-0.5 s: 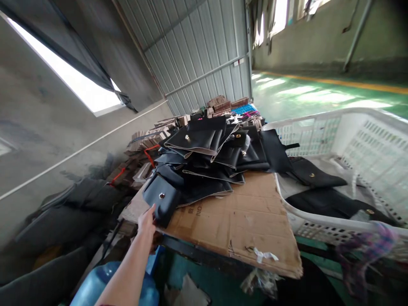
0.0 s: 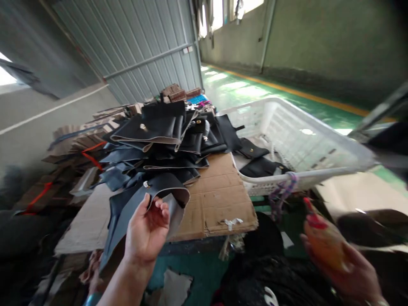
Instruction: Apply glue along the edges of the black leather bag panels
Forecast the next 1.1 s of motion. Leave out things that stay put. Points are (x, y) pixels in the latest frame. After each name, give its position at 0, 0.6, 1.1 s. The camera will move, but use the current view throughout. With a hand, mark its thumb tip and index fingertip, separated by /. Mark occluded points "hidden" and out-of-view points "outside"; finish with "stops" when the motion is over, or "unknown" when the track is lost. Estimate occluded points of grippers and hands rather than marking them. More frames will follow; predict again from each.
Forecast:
black leather bag body with metal clasp: (145, 212) (222, 193) (227, 194)
glue squeeze bottle with red nozzle: (325, 242) (358, 273) (360, 268)
left hand: (150, 201)/(151, 201) (228, 190)/(216, 177) (222, 185)/(219, 180)
right hand: (331, 232)/(308, 222) (368, 268)/(352, 259) (377, 261)/(347, 247)

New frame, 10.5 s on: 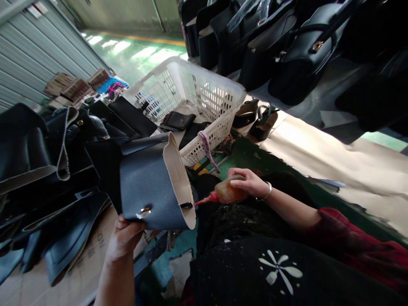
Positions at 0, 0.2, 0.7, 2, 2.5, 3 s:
glue squeeze bottle with red nozzle: (227, 192) (226, 191) (227, 193) (221, 199) (224, 195) (227, 190)
right hand: (228, 183)/(231, 183) (230, 184)/(231, 183) (229, 185)/(230, 184) (222, 211)/(224, 195) unknown

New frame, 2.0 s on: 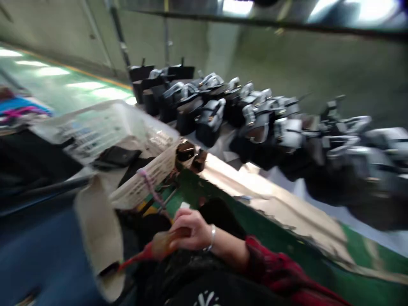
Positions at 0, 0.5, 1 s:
glue squeeze bottle with red nozzle: (163, 245) (166, 238) (169, 231)

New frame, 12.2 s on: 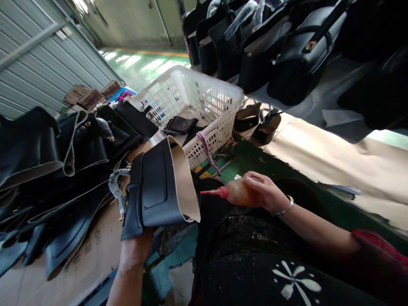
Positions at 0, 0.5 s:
glue squeeze bottle with red nozzle: (240, 193) (216, 214)
left hand: (156, 212)/(144, 192) (151, 234)/(153, 223)
right hand: (245, 182)/(243, 186) (223, 190)/(208, 194)

